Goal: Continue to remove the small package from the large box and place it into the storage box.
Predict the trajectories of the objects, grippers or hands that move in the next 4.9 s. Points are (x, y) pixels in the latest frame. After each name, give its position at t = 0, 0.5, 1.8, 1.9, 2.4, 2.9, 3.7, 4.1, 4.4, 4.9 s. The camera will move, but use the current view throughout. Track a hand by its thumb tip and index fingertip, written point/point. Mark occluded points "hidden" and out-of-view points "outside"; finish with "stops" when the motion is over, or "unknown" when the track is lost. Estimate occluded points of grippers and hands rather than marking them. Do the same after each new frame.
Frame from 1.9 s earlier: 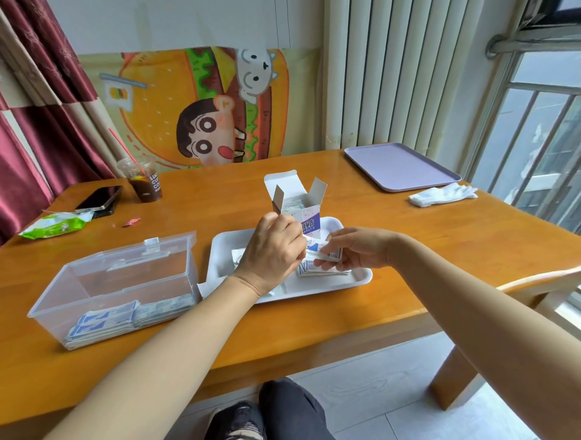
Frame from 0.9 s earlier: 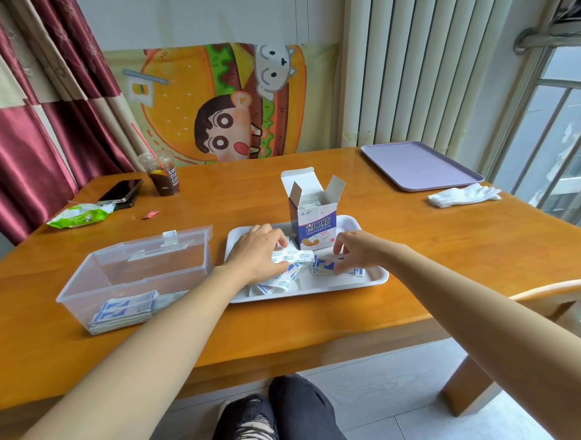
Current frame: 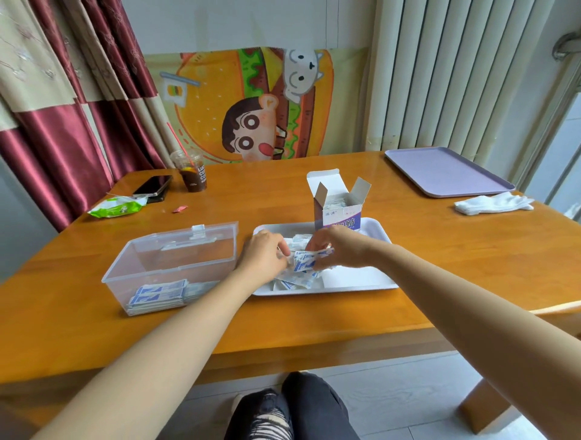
stack of blue-and-white bandage packets: (310, 259) (321, 253) (317, 237) (316, 237) (354, 251) (357, 259) (357, 254) (306, 224) (199, 217) (162, 253)
left hand: (283, 255)/(289, 252) (280, 274)/(283, 264) (303, 229)/(314, 232) (304, 227)/(317, 232) (349, 257)/(347, 239) (342, 254)/(349, 243) (341, 250)/(335, 245) (290, 205)/(290, 212) (180, 204)/(188, 211) (119, 242)/(110, 240)
right hand: (313, 267)/(310, 255) (326, 262)/(336, 257) (318, 241)/(315, 235) (318, 240)/(316, 240) (357, 262)/(363, 256) (367, 265)/(366, 258) (368, 258)/(366, 256) (319, 221)/(321, 233) (208, 211)/(215, 216) (179, 246)/(183, 242)

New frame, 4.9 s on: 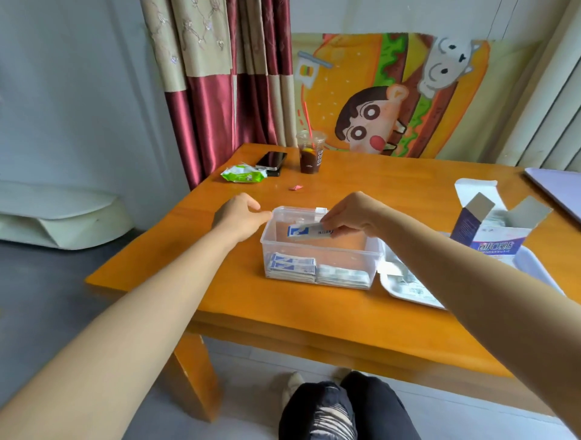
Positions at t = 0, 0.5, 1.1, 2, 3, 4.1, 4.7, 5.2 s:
stack of blue-and-white bandage packets: (310, 230) (295, 246) (294, 248) stops
bunch of pale bandage packets: hidden hidden hidden hidden hidden (431, 276) (437, 262) (448, 258)
left hand: (271, 210)/(260, 206) (272, 223)/(270, 220) (271, 223)/(270, 225) (274, 223)/(272, 224) (273, 225)/(272, 226) (423, 274)/(426, 258) (420, 265)/(414, 253) (435, 261)/(437, 261)
right hand: (322, 226)/(322, 223) (316, 246)/(316, 242) (304, 247)/(298, 252) (314, 257)/(311, 259) (322, 245)/(318, 245) (437, 285)/(437, 274) (450, 267)/(452, 264) (459, 269)/(459, 266)

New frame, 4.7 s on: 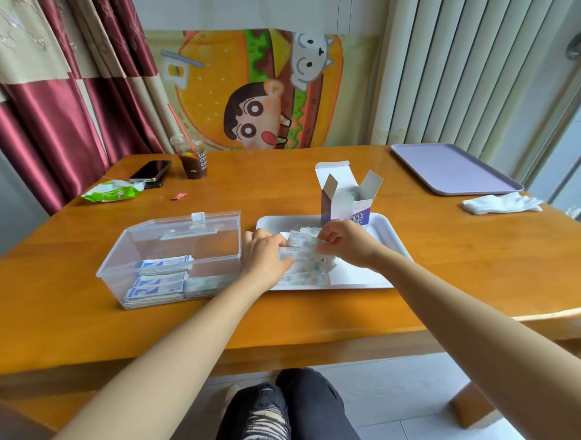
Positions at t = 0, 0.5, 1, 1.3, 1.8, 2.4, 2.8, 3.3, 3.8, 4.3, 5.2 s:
bunch of pale bandage packets: (306, 245) (312, 239) (334, 230) (337, 223) (327, 227) (359, 227) (357, 252) (362, 256) (366, 254) (361, 257) (201, 228)
left hand: (290, 252)/(286, 241) (300, 245)/(303, 244) (296, 256)/(301, 238) (297, 234)/(296, 237) (315, 236)/(319, 233) (342, 241)/(343, 232) (344, 259)/(343, 243) (362, 239)/(354, 248) (355, 244)/(357, 247) (347, 248)/(352, 246) (184, 213)/(191, 231)
right hand: (316, 247)/(319, 243) (322, 248)/(324, 245) (335, 239)/(345, 242) (340, 233)/(343, 236) (331, 238)/(327, 237) (365, 239)/(367, 238) (366, 262)/(365, 252) (372, 259)/(370, 253) (378, 251)/(374, 252) (371, 257)/(372, 259) (219, 221)/(211, 218)

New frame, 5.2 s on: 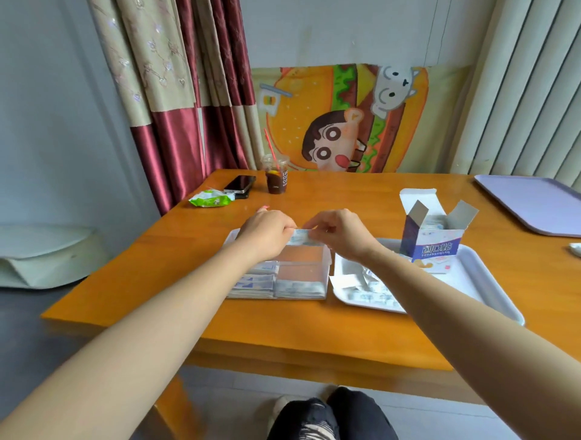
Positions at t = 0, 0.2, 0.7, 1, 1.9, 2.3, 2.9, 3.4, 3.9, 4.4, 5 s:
bunch of pale bandage packets: (302, 238) (301, 238) (298, 271) (298, 273) (299, 281) stops
bunch of pale bandage packets: hidden hidden hidden hidden hidden hidden (388, 273) (392, 265) (392, 243) (392, 245) (373, 254)
left hand: (285, 223)/(288, 239) (285, 227)/(288, 236) (286, 257)/(296, 262) (288, 262)/(297, 261) (308, 218)/(312, 224) (384, 267)/(387, 254) (403, 283)/(379, 260) (388, 273)/(380, 267) (395, 243)/(388, 241) (407, 246)/(424, 257) (377, 248)/(383, 248)
right hand: (313, 234)/(306, 230) (306, 235)/(300, 231) (317, 248)/(309, 244) (319, 248)/(311, 247) (341, 236)/(335, 238) (411, 264)/(411, 268) (424, 272)/(430, 276) (435, 271)/(436, 270) (414, 257)/(408, 256) (398, 264)/(399, 259) (411, 263)/(413, 266)

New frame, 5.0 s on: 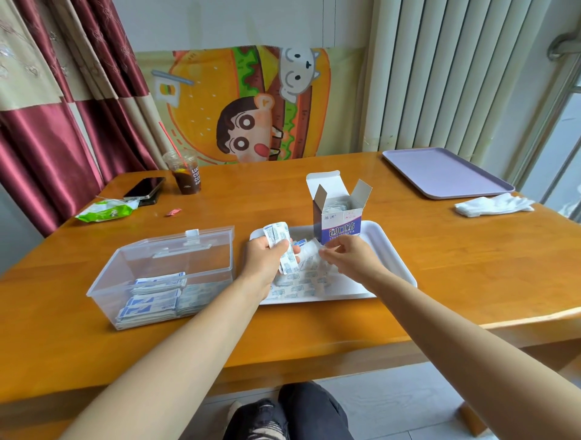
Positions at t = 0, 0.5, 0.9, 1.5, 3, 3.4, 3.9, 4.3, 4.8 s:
bunch of pale bandage packets: (281, 247) (278, 255) (284, 258) (296, 258) (392, 242) (389, 239) (335, 245) (327, 254) (327, 254)
blue-and-white bandage packet: hidden hidden hidden hidden (369, 258) (357, 276) stops
left hand: (285, 240)/(290, 238) (281, 250)/(283, 242) (289, 255)/(290, 248) (295, 250)/(305, 247) (370, 255)/(363, 254) (365, 239)/(366, 235) (289, 258)/(291, 252) (305, 269)/(298, 255) (296, 262)/(297, 260)
right hand: (320, 248)/(324, 250) (319, 246)/(320, 255) (330, 248)/(327, 245) (305, 261)/(309, 261) (400, 238)/(399, 247) (396, 239)/(394, 244) (341, 243)/(343, 247) (332, 250)/(332, 254) (336, 255)/(335, 255)

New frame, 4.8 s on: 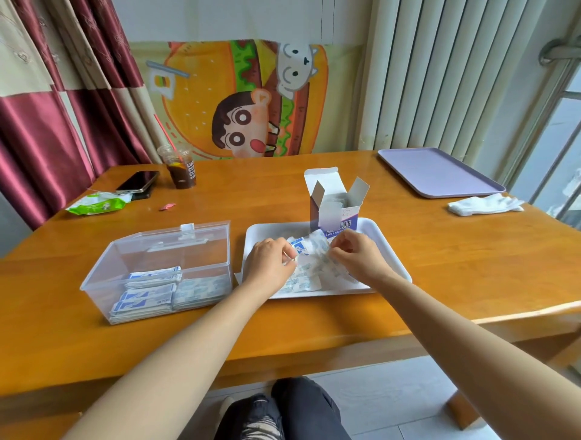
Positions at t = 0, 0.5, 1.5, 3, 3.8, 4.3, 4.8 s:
bunch of pale bandage packets: (324, 249) (340, 233) (326, 252) (320, 255) (319, 252) (328, 262) (326, 263)
left hand: (293, 258)/(294, 256) (310, 236)/(317, 259) (319, 256)/(319, 254) (293, 284)/(286, 272) (294, 259)/(294, 252) (303, 268)/(306, 262) (313, 268)/(315, 253)
right hand: (333, 250)/(332, 251) (349, 234)/(349, 234) (334, 245)/(334, 246) (330, 253)/(328, 258) (328, 250)/(324, 251) (338, 256)/(336, 253) (334, 269)/(328, 258)

